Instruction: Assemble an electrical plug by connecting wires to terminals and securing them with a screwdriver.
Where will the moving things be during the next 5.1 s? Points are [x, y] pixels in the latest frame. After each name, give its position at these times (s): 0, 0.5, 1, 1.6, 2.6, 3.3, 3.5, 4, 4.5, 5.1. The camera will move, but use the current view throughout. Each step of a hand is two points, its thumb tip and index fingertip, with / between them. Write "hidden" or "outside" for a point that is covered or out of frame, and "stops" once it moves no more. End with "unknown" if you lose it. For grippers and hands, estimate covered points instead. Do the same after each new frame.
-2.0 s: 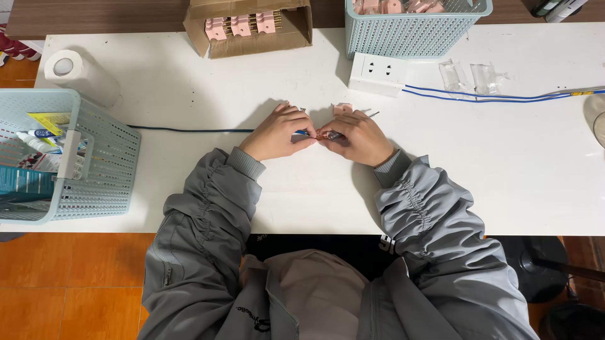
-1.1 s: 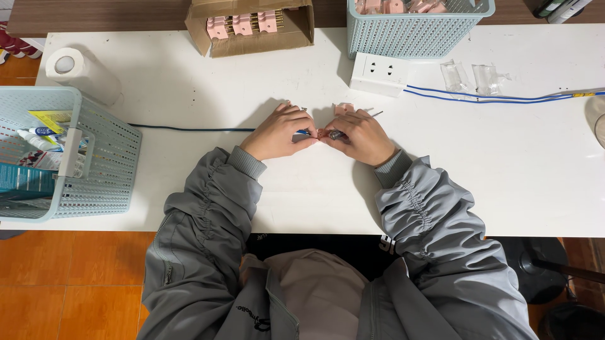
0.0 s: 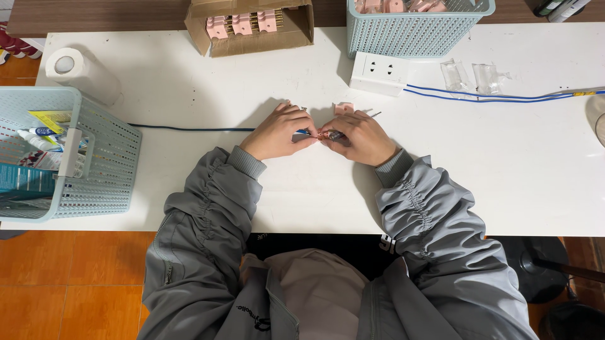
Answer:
clear-handled screwdriver: [337, 134] [337, 134] [338, 133] [339, 133] [338, 132] [341, 131] [343, 130] [354, 121] [362, 97] [364, 92]
left hand: [314, 139]/[311, 137] [314, 139]/[311, 137] [314, 139]/[311, 137] [314, 141]/[314, 134] [315, 126]/[318, 122] [305, 123]/[312, 117] [297, 120]/[304, 112] [295, 121]/[299, 101] [288, 113]/[284, 96] [288, 103]/[282, 99]
right hand: [323, 142]/[323, 131] [323, 141]/[327, 130] [323, 141]/[325, 129] [323, 143]/[327, 126] [323, 142]/[327, 126] [327, 140]/[330, 125] [330, 138]/[332, 124] [346, 133]/[340, 116] [364, 100]/[361, 79] [364, 96]/[362, 77]

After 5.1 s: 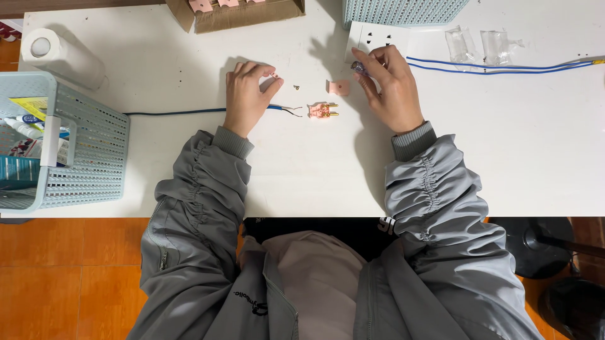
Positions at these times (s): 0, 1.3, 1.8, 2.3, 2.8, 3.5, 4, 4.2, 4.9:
clear-handled screwdriver: [359, 67] [364, 61] [360, 67] [349, 77] [341, 83] [336, 88] stops
small pink cord clamp: [273, 76] [314, 109] [313, 110] [311, 109] hidden hidden hidden hidden hidden
left hand: [280, 81]/[274, 77] [326, 118]/[325, 107] [325, 119]/[328, 108] [325, 119]/[322, 108] [324, 118]/[320, 109] stops
right hand: [359, 72]/[356, 50] [357, 68]/[362, 41] [355, 71]/[360, 44] [349, 78]/[351, 53] [342, 83]/[341, 62] [339, 90]/[334, 69] [331, 96]/[331, 73] [330, 93]/[327, 70] [329, 92]/[323, 70]

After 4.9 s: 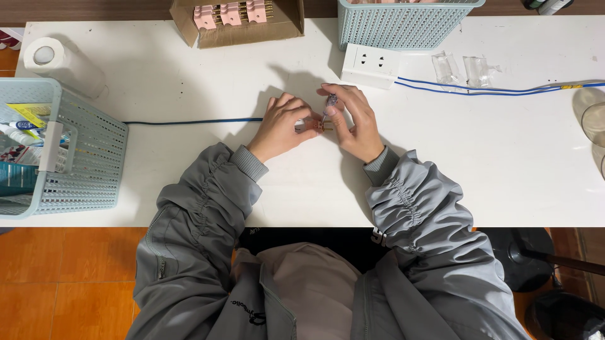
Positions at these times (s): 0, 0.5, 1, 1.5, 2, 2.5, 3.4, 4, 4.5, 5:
pink plug cover: hidden hidden hidden [332, 103] [332, 103] [319, 121] stops
clear-handled screwdriver: [331, 104] [327, 106] [328, 104] [353, 100] [351, 101] [339, 116] stops
left hand: [319, 134]/[312, 124] [320, 134]/[312, 124] [320, 133]/[312, 124] [321, 133]/[321, 118] [321, 132]/[323, 118] [314, 120]/[311, 103] [292, 90]/[287, 89] [295, 99]/[292, 101] [300, 107]/[293, 106] [299, 107]/[294, 106]
right hand: [327, 107]/[323, 86] [322, 111]/[317, 92] [323, 112]/[326, 92] [332, 108]/[342, 86] [336, 111]/[342, 97] [323, 129]/[324, 111] stops

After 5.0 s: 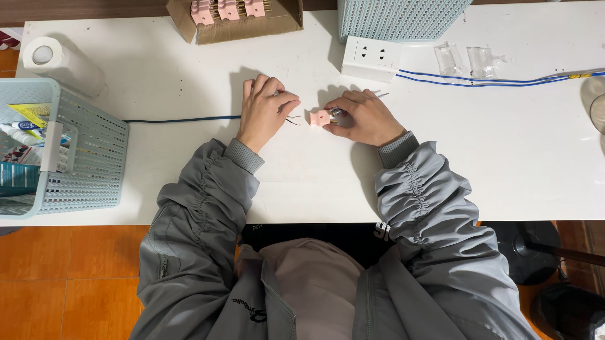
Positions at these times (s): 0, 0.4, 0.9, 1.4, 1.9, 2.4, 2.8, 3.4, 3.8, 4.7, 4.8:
pink plug body with brass prongs: [320, 120] [320, 119] [319, 120] [319, 118] [318, 111] [319, 109] [318, 101] [280, 63] [277, 61] [307, 81] [313, 90]
pink plug cover: [320, 117] [321, 116] [319, 118] [319, 117] [318, 110] [319, 108] [317, 100] [280, 64] [277, 62] [306, 82] [312, 91]
clear-handled screwdriver: [337, 111] [337, 112] [335, 115] [334, 115] [335, 112] [336, 111] [339, 102] [311, 98] [308, 96] [338, 97] [342, 99]
left hand: [299, 102]/[294, 101] [297, 102]/[291, 101] [318, 116]/[313, 113] [318, 117]/[314, 103] [315, 110]/[315, 95] [313, 109]/[318, 94] [309, 104]/[319, 97] [282, 73]/[277, 62] [280, 72]/[277, 59] [306, 91]/[307, 82] [314, 100]/[316, 90]
right hand: [327, 127]/[328, 108] [326, 127]/[327, 108] [320, 129]/[324, 111] [320, 125]/[323, 109] [320, 119]/[321, 100] [318, 119]/[322, 100] [313, 111]/[321, 92] [291, 104]/[297, 94] [292, 100]/[295, 95] [321, 95]/[319, 92] [325, 96]/[323, 93]

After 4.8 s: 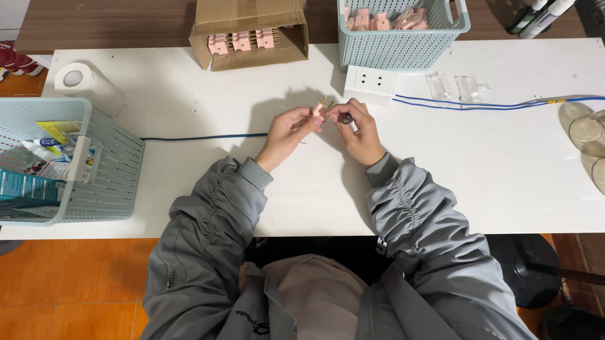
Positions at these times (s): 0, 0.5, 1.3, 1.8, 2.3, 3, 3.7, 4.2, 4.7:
pink plug body with brass prongs: [320, 110] [322, 112] [323, 112] [322, 114] [313, 105] [306, 98] [308, 98] [309, 103] [313, 103]
pink plug cover: [319, 111] [322, 113] [323, 113] [322, 115] [313, 106] [306, 100] [309, 100] [311, 104] [314, 105]
clear-handled screwdriver: [346, 119] [340, 122] [343, 123] [346, 120] [365, 110] [345, 112] [340, 114] stops
left hand: [320, 119]/[322, 111] [322, 121]/[325, 114] [321, 120]/[327, 114] [322, 122]/[325, 116] [308, 111]/[312, 104] [301, 103]/[305, 96] [307, 109]/[305, 102] [308, 114]/[302, 107] [312, 118]/[306, 112]
right hand: [330, 116]/[328, 113] [325, 121]/[324, 118] [326, 122]/[325, 117] [325, 120]/[327, 112] [363, 102]/[354, 100] [342, 117]/[345, 106] [342, 116]/[341, 113] [339, 123]/[343, 114] [334, 121]/[341, 111]

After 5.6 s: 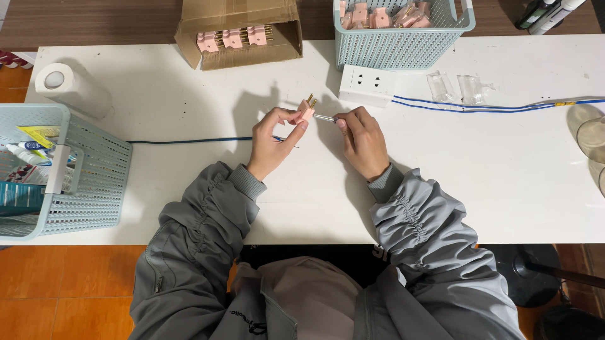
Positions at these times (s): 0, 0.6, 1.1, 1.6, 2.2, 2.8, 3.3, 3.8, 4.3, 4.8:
pink plug body with brass prongs: [305, 110] [305, 109] [304, 108] [299, 106] [298, 106] [299, 105] [298, 106] [298, 103] [301, 113] [278, 94]
pink plug cover: [307, 111] [306, 111] [305, 110] [301, 108] [299, 108] [300, 106] [299, 107] [296, 105] [299, 112] [277, 94]
clear-handled screwdriver: [335, 119] [334, 119] [334, 119] [333, 125] [325, 131] [330, 128] [323, 131] [337, 123] hidden hidden
left hand: [304, 123]/[298, 117] [304, 124]/[297, 117] [304, 123]/[297, 116] [298, 117]/[293, 112] [295, 117]/[292, 113] [296, 115]/[293, 110] [295, 115]/[293, 111] [296, 116]/[287, 107] [291, 115]/[292, 111] [270, 105]/[270, 85]
right hand: [339, 119]/[337, 120] [336, 122]/[336, 121] [335, 122]/[336, 120] [329, 129]/[330, 125] [327, 130]/[321, 137] [324, 131]/[328, 129] [323, 128]/[322, 136] [334, 126]/[337, 119] [305, 120]/[306, 101] [280, 97]/[279, 88]

